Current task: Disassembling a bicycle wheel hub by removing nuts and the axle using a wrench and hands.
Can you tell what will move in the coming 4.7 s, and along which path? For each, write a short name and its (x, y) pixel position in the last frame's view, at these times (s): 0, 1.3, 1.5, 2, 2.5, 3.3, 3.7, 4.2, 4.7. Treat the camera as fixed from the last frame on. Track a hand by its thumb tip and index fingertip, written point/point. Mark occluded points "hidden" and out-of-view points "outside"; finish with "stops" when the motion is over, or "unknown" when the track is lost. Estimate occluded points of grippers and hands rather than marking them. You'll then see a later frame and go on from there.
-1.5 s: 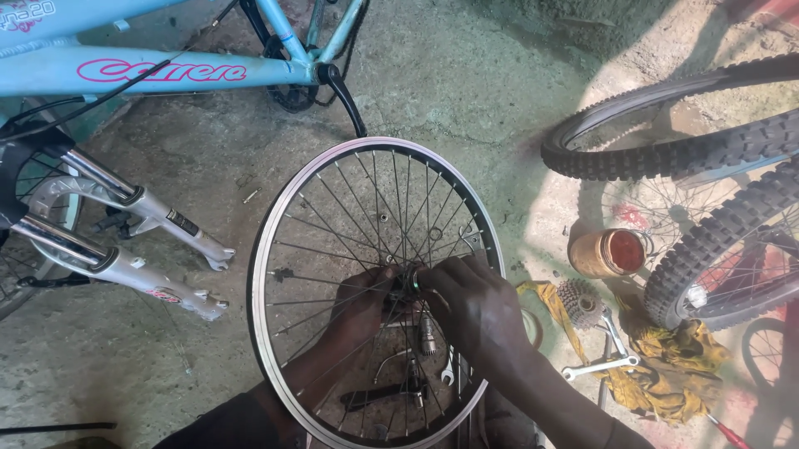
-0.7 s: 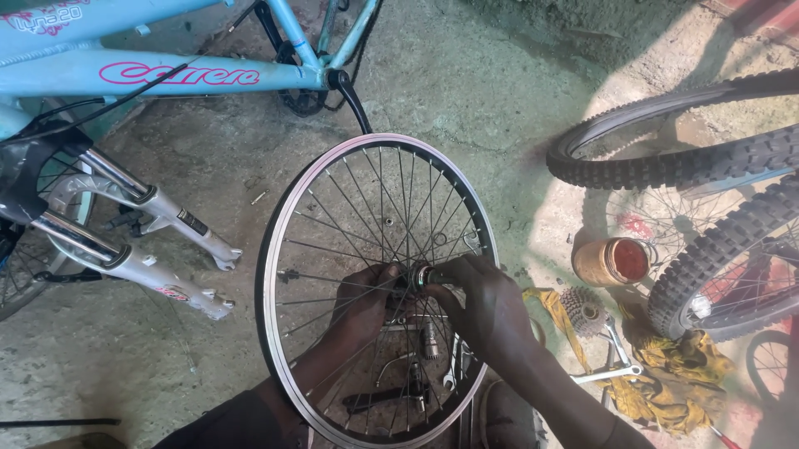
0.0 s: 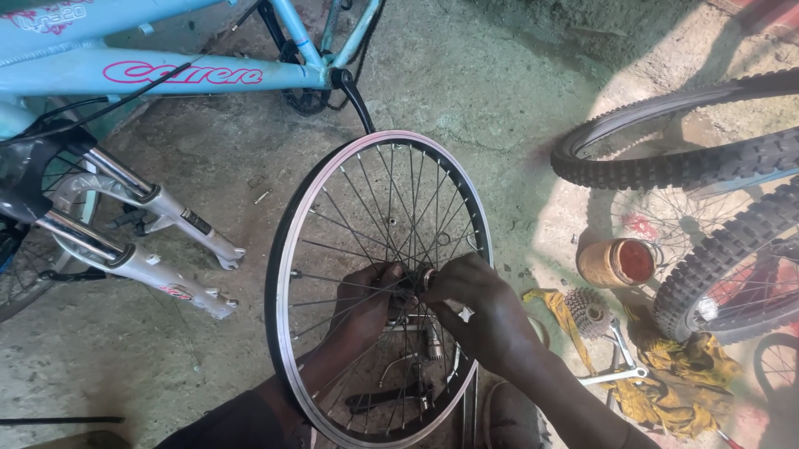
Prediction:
right hand: (430, 299)/(429, 294) (433, 295)/(440, 296) (429, 294)/(443, 273) (429, 280)/(442, 278) (435, 288)/(440, 260) (438, 279)/(438, 258) (441, 279)/(461, 268) (447, 288)/(449, 278) (438, 293)/(439, 284)

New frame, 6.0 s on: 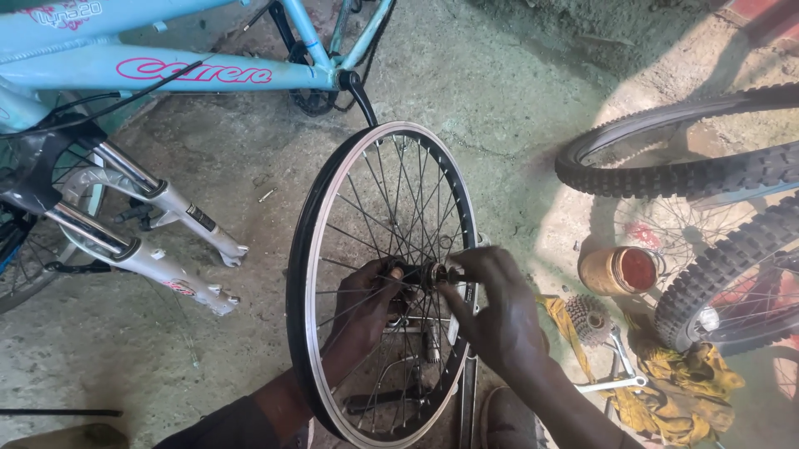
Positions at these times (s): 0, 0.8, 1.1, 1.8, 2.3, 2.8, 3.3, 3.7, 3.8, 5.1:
spoked bicycle wheel without tire: (383, 284) (383, 285) (388, 281) (384, 288) (382, 289) (382, 287) (377, 286) (374, 277) (376, 270) (372, 270)
left hand: (403, 274)/(411, 271) (404, 275)/(413, 271) (404, 270)/(415, 264) (401, 276)/(414, 277) (400, 275)/(408, 276) (402, 272)/(410, 279) (396, 269)/(404, 274) (387, 264)/(393, 267) (384, 264)/(389, 263) (386, 251)/(392, 262)
right hand: (437, 294)/(447, 272) (458, 278)/(474, 267) (462, 274)/(464, 287) (444, 294)/(453, 282) (442, 305)/(445, 292) (431, 314)/(447, 304) (431, 305)/(445, 277) (430, 313)/(437, 276) (427, 316)/(431, 281) (438, 272)/(433, 282)

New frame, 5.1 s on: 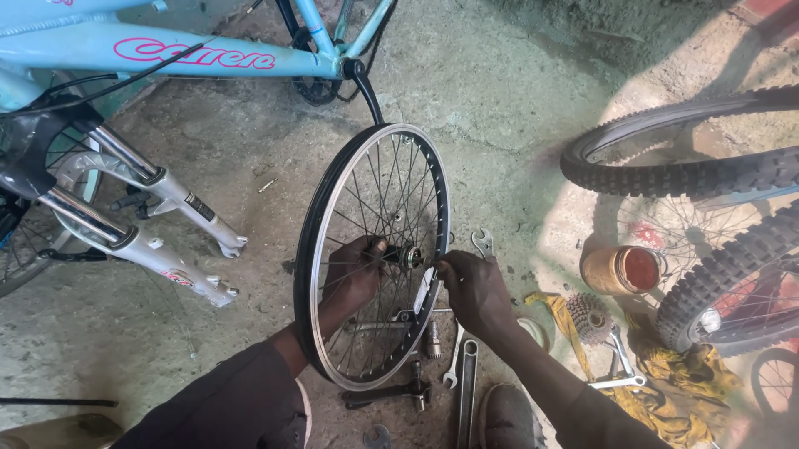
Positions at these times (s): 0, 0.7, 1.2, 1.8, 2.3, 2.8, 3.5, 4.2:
spoked bicycle wheel without tire: (372, 257) (382, 257) (396, 255) (399, 254) (398, 254) (393, 255) (386, 260) (375, 271)
left hand: (387, 239)/(392, 250) (397, 242)/(402, 251) (395, 243)/(403, 246) (370, 242)/(384, 241) (386, 242)/(394, 240) (400, 244)/(402, 248) (392, 245)/(401, 255) (389, 253)/(402, 258)
right hand: (438, 260)/(433, 270) (436, 255)/(439, 284) (443, 258)/(444, 277) (446, 257)/(448, 267) (439, 265)/(449, 259) (443, 255)/(446, 279) (433, 265)/(444, 274) (430, 294)/(436, 259)

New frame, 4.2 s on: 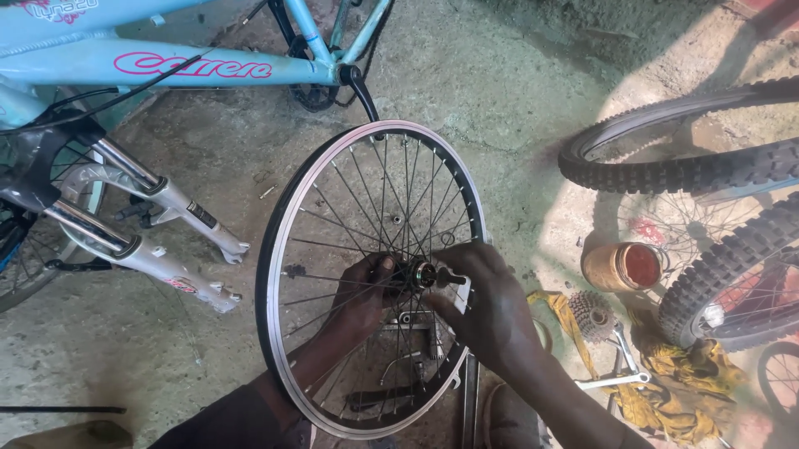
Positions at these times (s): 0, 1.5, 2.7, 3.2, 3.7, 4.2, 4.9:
spoked bicycle wheel without tire: (373, 279) (363, 296) (367, 275) (363, 277) (360, 279) (367, 286) (370, 284)
left hand: (387, 261)/(400, 265) (379, 280)/(393, 273) (382, 264)/(396, 265) (380, 264)/(393, 260) (379, 263)/(391, 268) (388, 270)/(396, 273) (388, 269)/(397, 270)
right hand: (429, 302)/(433, 267) (429, 312)/(420, 299) (428, 318)/(430, 289) (418, 328)/(421, 309) (437, 290)/(445, 278) (434, 304)/(447, 293) (429, 311)/(434, 304)

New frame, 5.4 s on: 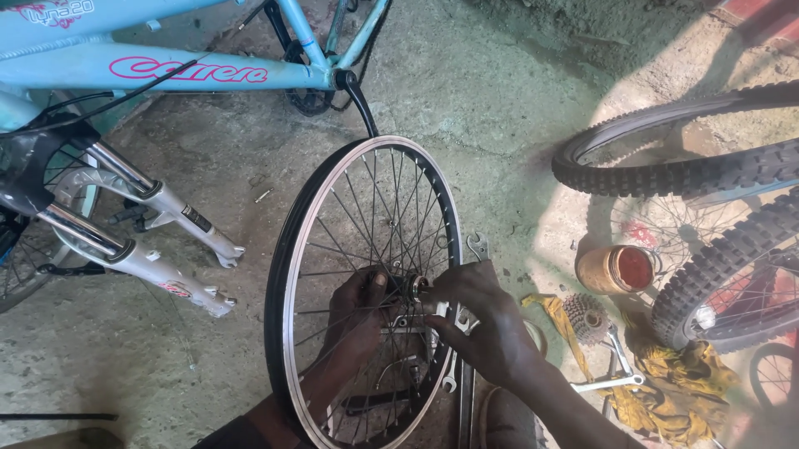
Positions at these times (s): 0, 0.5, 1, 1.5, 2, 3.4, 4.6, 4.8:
right hand: (430, 317)/(435, 307) (433, 318)/(434, 303) (447, 316)/(439, 289) (441, 304)/(442, 290) (442, 297)/(457, 325) (437, 304)/(450, 304) (462, 281)/(450, 321) (445, 301)/(450, 318)

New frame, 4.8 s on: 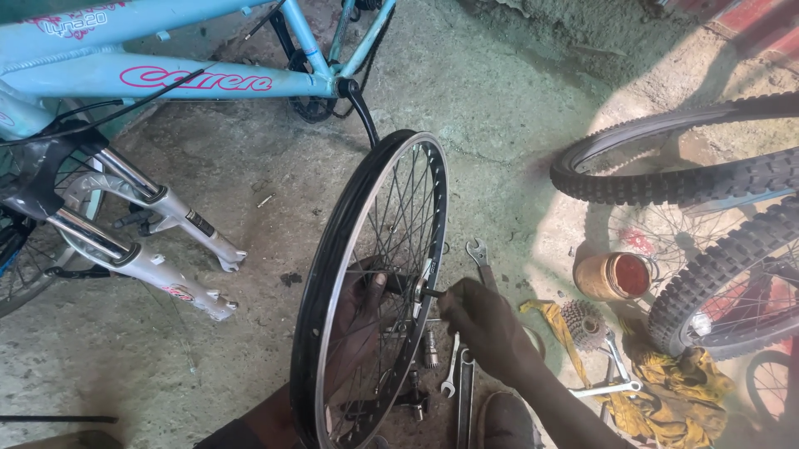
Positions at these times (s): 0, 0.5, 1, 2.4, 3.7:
right hand: (447, 302)/(451, 319) (439, 307)/(449, 302) (438, 312)/(442, 302) (442, 313)/(445, 305) (438, 316)/(441, 309)

